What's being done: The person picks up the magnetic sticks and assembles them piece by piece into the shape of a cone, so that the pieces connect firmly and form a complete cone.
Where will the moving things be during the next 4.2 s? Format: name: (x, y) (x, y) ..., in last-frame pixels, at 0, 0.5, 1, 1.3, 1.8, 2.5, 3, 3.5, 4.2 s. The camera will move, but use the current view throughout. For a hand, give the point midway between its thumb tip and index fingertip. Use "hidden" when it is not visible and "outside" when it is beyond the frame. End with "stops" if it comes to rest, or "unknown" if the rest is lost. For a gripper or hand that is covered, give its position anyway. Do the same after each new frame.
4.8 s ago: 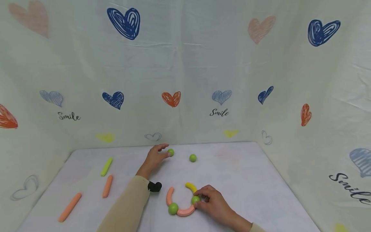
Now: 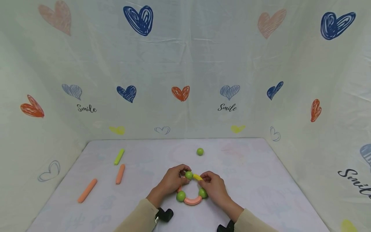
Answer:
ring of curved magnetic sticks and balls: (192, 190) (192, 188) (190, 183) stops
green magnetic ball: (189, 175) (189, 174) (184, 170) (182, 172) stops
straight pink magnetic stick: (120, 174) (120, 174) (120, 174) (120, 174) (120, 174) (120, 174) (120, 173) (120, 173) (129, 174)
left hand: (188, 178) (188, 176) (183, 173) (182, 175) (181, 175) (168, 166) (135, 163) (117, 171) (125, 173)

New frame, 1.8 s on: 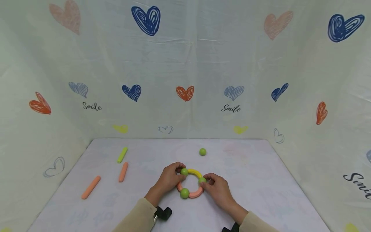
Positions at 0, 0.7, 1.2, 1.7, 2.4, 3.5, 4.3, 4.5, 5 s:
straight pink magnetic stick: (123, 172) (123, 172) (123, 171) (123, 171) (132, 173) (134, 167) (174, 161) (179, 162) (182, 164)
left hand: (184, 175) (171, 165) (138, 162) (120, 169) (128, 172) (131, 169) (173, 164) (177, 164) (181, 169)

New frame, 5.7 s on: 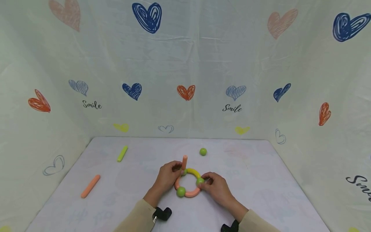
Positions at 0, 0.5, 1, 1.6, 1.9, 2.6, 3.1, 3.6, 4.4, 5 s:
green magnetic ball: (184, 172) (186, 171) (192, 168) stops
straight pink magnetic stick: (184, 162) (186, 162) (195, 159) stops
straight pink magnetic stick: (90, 186) (90, 186) (90, 186) (90, 186) (91, 186) (91, 185) (100, 182) (100, 181) (124, 167) (160, 164)
left hand: (182, 169) (183, 168) (177, 169) (137, 164) (107, 170) (87, 185) (95, 179) (95, 184) (121, 170) (158, 167)

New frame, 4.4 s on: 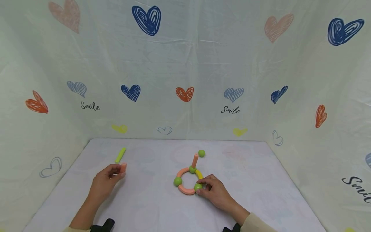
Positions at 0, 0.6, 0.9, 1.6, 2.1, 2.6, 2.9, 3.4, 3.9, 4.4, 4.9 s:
green magnetic ball: (192, 169) (193, 170) (193, 170) (192, 170) (193, 170) (195, 171) (197, 172) (197, 173) (198, 174) (199, 177) (198, 178)
straight pink magnetic stick: (195, 160) (195, 161) (195, 161) (195, 161) (196, 161) (198, 162) (201, 163) (200, 164) (201, 165) (201, 169) (201, 171)
straight pink magnetic stick: (122, 169) (158, 166) (171, 168) (179, 172) (179, 172) (181, 171) (183, 171) (184, 171) (183, 171) (183, 166) (182, 166)
left hand: (119, 172) (157, 169) (169, 171) (178, 175) (178, 178) (180, 177) (182, 178) (183, 177) (179, 176) (159, 169) (137, 157)
right hand: (194, 189) (194, 189) (194, 190) (195, 189) (194, 189) (199, 172) (197, 172) (196, 173) (197, 176) (197, 179) (198, 180)

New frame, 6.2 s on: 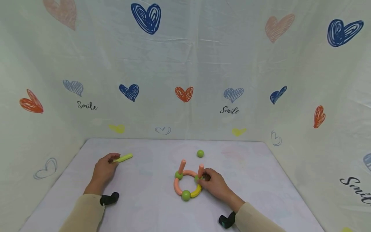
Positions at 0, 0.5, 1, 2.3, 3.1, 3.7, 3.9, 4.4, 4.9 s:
green magnetic ball: (197, 179) (197, 179) (197, 179) (197, 180) (197, 180) (197, 182) (196, 185) (195, 188) (195, 188)
straight pink magnetic stick: (201, 171) (201, 171) (201, 171) (200, 172) (200, 172) (200, 173) (200, 177) stops
straight lime-green magnetic stick: (123, 159) (126, 163) (127, 162) (168, 170) (183, 181) (181, 180) (178, 180) stops
left hand: (113, 160) (121, 164) (123, 164) (166, 173) (181, 186) (180, 190) (177, 187) stops
right hand: (197, 180) (197, 180) (197, 181) (196, 182) (196, 181) (196, 183) (196, 187) (195, 190) (195, 190)

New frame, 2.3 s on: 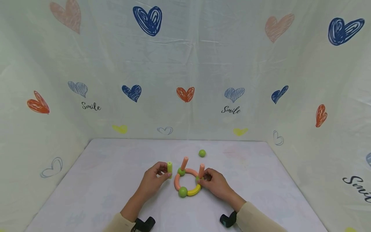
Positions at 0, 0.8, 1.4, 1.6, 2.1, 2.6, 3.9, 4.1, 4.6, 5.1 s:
green magnetic ball: (198, 180) (198, 180) (198, 181) (198, 184) (197, 187) stops
straight pink magnetic stick: (201, 171) (201, 171) (202, 173) (201, 177) stops
straight lime-green magnetic stick: (170, 169) (184, 180) (182, 179) (179, 179) stops
left hand: (168, 172) (183, 185) (181, 189) (178, 187) stops
right hand: (197, 181) (198, 181) (197, 183) (197, 186) (197, 190) (196, 190) (204, 162) (205, 156) (201, 152) (200, 154)

